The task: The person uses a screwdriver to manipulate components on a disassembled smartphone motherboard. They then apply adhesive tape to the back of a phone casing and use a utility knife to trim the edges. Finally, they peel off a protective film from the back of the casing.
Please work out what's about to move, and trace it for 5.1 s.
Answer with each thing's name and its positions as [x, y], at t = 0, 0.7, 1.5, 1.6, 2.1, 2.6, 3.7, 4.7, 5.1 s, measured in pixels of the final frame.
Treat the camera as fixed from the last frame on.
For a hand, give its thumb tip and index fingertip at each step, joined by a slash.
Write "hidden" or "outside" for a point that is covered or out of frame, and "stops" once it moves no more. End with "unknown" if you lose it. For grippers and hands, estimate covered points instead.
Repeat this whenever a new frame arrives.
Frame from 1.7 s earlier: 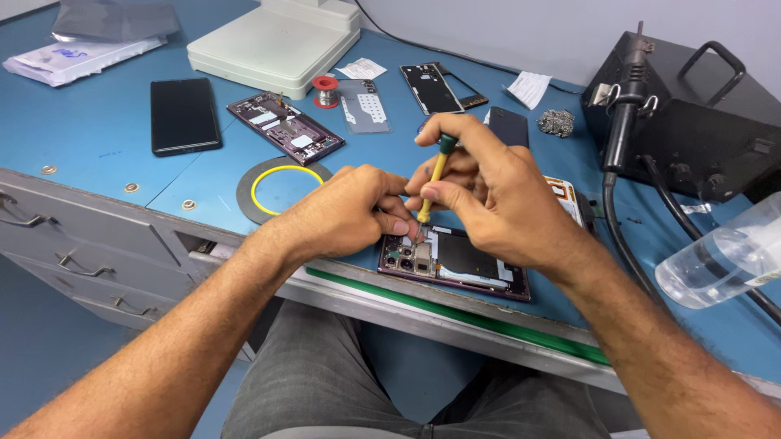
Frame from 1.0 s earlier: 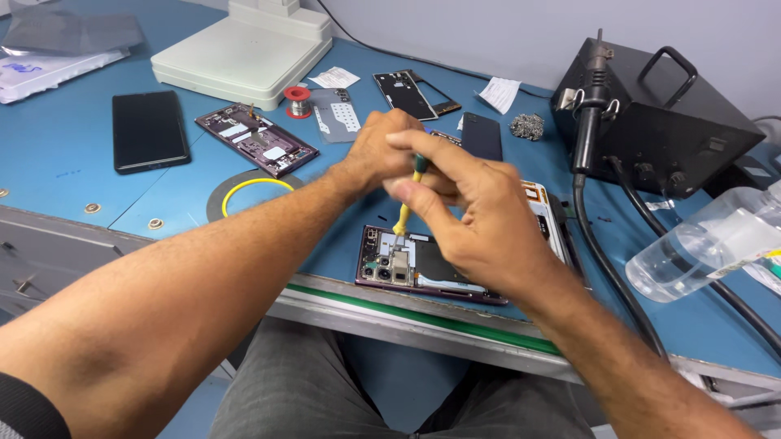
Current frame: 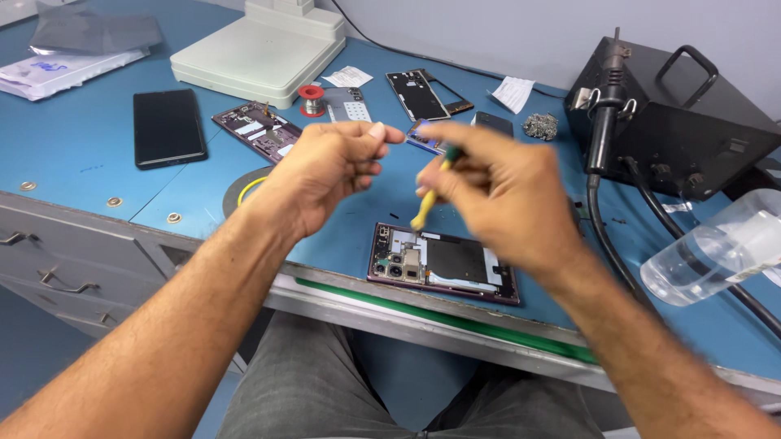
yellow screwdriver with green cap: [431, 195] [472, 108] [438, 140] [426, 157] [405, 172] [399, 173] [409, 171] [545, 115] [476, 113]
left hand: [384, 128]/[401, 141] [405, 144]/[421, 158] [402, 201]/[410, 186] [384, 212]/[403, 184] [372, 220]/[389, 187] [381, 233]/[380, 152] [386, 236]/[387, 164] [456, 170]/[470, 169] [417, 171]/[437, 184]
right hand: [430, 177]/[423, 136] [496, 68]/[502, 34] [447, 124]/[442, 75] [430, 144]/[421, 101] [407, 166]/[395, 124] [384, 165]/[386, 122] [406, 145]/[395, 102] [564, 96]/[578, 62] [491, 84]/[499, 47]

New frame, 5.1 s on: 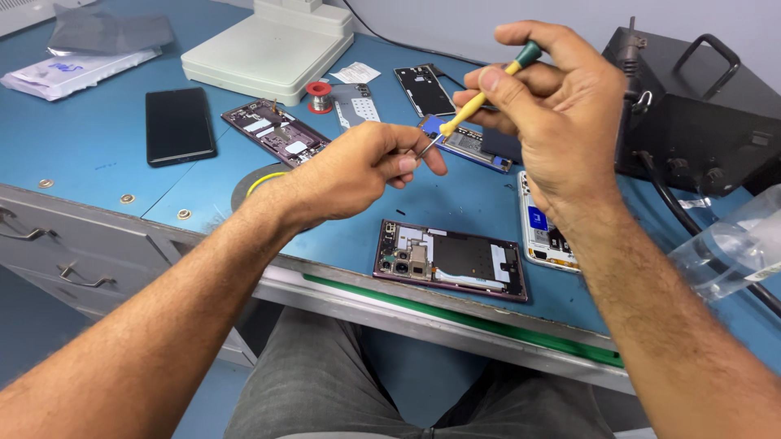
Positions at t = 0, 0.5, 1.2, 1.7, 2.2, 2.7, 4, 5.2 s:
yellow screwdriver with green cap: [476, 102] [452, 111] [412, 178] [399, 182] [398, 186] [397, 185] [507, 95] [434, 109]
left hand: [417, 163]/[438, 175] [400, 173]/[416, 184] [381, 218]/[399, 203] [405, 242]/[399, 180] [383, 213]/[403, 147] [379, 201]/[386, 158] [433, 147]/[445, 146] [377, 150]/[397, 178]
right hand: [491, 72]/[498, 34] [458, 83]/[458, 41] [409, 163]/[404, 130] [387, 172]/[380, 124] [397, 169]/[376, 120] [386, 185]/[373, 124] [529, 61]/[534, 21] [447, 79]/[449, 35]

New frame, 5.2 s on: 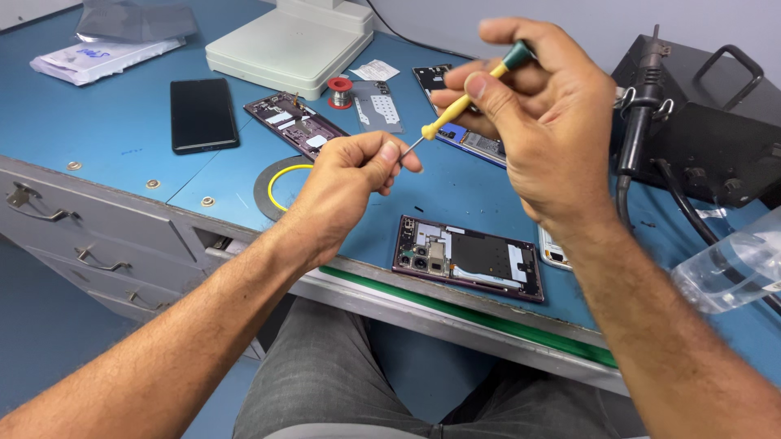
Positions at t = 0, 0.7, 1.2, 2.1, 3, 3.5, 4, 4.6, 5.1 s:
yellow screwdriver with green cap: [461, 105] [425, 178] [417, 196] [413, 197] [423, 192] [527, 171] [547, 161] [565, 128] [533, 108]
left hand: [399, 144]/[418, 173] [377, 232]/[404, 184] [363, 241]/[402, 198] [429, 279]/[384, 129] [416, 279]/[373, 146] [418, 226]/[403, 169] [472, 200]/[473, 178] [480, 173]/[493, 164] [466, 155]/[485, 164]
right hand: [476, 76]/[480, 33] [430, 160]/[410, 138] [419, 184]/[395, 163] [409, 185]/[388, 125] [428, 176]/[414, 126] [541, 151]/[547, 122] [562, 142]/[569, 113] [586, 107]/[596, 77] [557, 78]/[561, 44]

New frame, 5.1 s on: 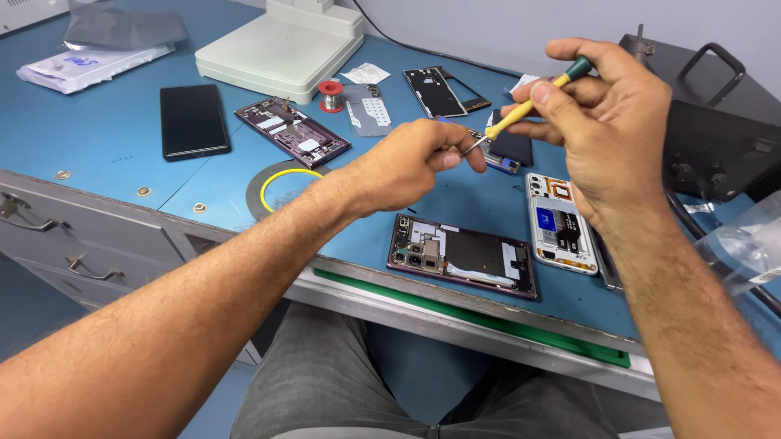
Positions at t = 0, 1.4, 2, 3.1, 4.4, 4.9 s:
yellow screwdriver with green cap: [522, 110] [566, 200] [574, 200] [607, 167] [565, 202] [568, 209]
left hand: [457, 158]/[477, 165] [511, 229]/[536, 231] [504, 234]/[546, 227] [538, 226]/[545, 213] [513, 239]/[536, 235] [447, 200]/[457, 188]
right hand: [544, 80]/[548, 46] [574, 192]/[564, 158] [585, 185]/[579, 150] [629, 143]/[633, 109] [570, 194]/[571, 158] [574, 191]/[572, 147]

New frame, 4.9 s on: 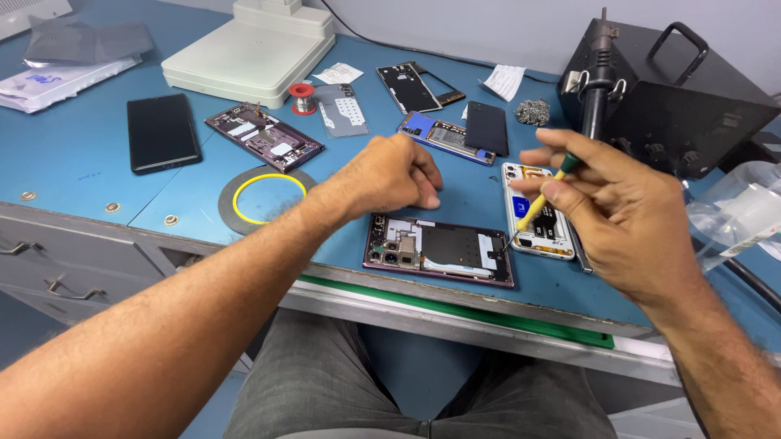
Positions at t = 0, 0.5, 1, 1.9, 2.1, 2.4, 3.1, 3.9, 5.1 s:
yellow screwdriver with green cap: [541, 201] [538, 203] [528, 179] [423, 94] [426, 91] [417, 108] [402, 173] [389, 204] [380, 205]
left hand: [425, 199]/[434, 186] [438, 189]/[445, 183] [449, 149]/[458, 144] [374, 154]/[391, 154] [375, 159]/[391, 158] [371, 173]/[389, 181] [381, 240]/[386, 219] [376, 243]/[382, 209] [387, 286]/[360, 168]
right hand: [545, 183]/[540, 139] [532, 191]/[534, 142] [533, 156]/[532, 107] [445, 64]/[451, 7] [446, 65]/[452, 9] [431, 84]/[434, 26] [412, 160]/[395, 115] [392, 199]/[377, 155] [369, 215]/[359, 155]

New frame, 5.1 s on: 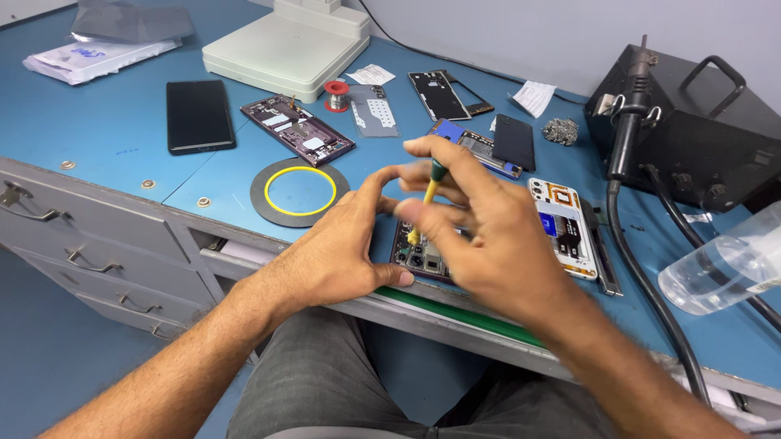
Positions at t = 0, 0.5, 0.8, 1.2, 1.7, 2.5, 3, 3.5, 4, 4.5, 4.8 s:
yellow screwdriver with green cap: [425, 205] [423, 207] [424, 214] [423, 204] [513, 141] [460, 185] [454, 177] stops
opened purple smartphone with cameras and black coil: [442, 259] [442, 259] [442, 259] [442, 259] [442, 259] [467, 261] [463, 252] [462, 248] [463, 235] [407, 199] [377, 173]
left hand: [411, 285]/[395, 168] [407, 286]/[398, 162] [408, 285]/[393, 158] [410, 283]/[392, 157] [408, 286]/[394, 158] [408, 295]/[399, 153] [408, 290]/[392, 141] [408, 275]/[380, 126] [406, 249]/[354, 127] [404, 195]/[406, 180] [362, 167]/[373, 159]
right hand: [407, 214]/[403, 155] [421, 205]/[408, 140] [416, 201]/[405, 147] [415, 208]/[404, 148] [525, 122]/[532, 115] [482, 179]/[472, 162] [472, 308]/[467, 213] [462, 308]/[467, 212] [464, 287]/[482, 205] [441, 221]/[452, 189] [514, 178]/[516, 162]

